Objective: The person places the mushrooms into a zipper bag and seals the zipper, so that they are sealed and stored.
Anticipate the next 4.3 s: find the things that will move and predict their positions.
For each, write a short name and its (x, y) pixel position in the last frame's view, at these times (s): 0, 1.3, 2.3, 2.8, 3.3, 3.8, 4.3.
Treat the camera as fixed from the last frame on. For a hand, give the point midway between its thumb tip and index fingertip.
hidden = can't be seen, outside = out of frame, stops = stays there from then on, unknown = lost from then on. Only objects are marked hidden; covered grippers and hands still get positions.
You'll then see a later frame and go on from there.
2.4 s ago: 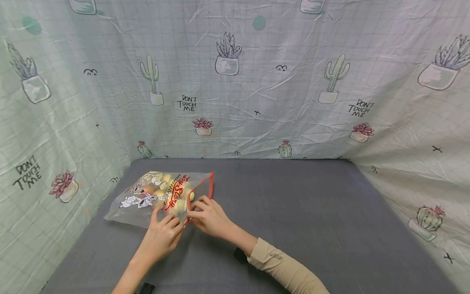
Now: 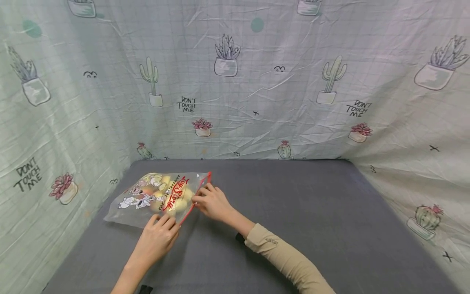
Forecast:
left hand: (175, 229) (172, 231) (168, 235) (167, 237) stops
right hand: (192, 205) (197, 198) (198, 198) (200, 197) (201, 195) (202, 193) (204, 192)

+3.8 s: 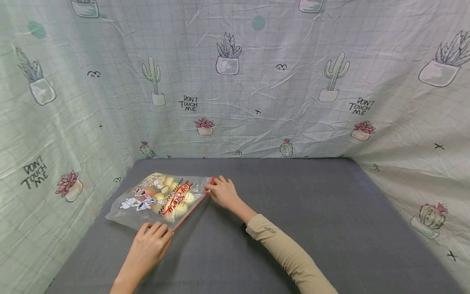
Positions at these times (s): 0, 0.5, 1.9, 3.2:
left hand: (168, 236) (168, 237) (160, 242) (163, 247)
right hand: (204, 192) (206, 190) (211, 190) (214, 190)

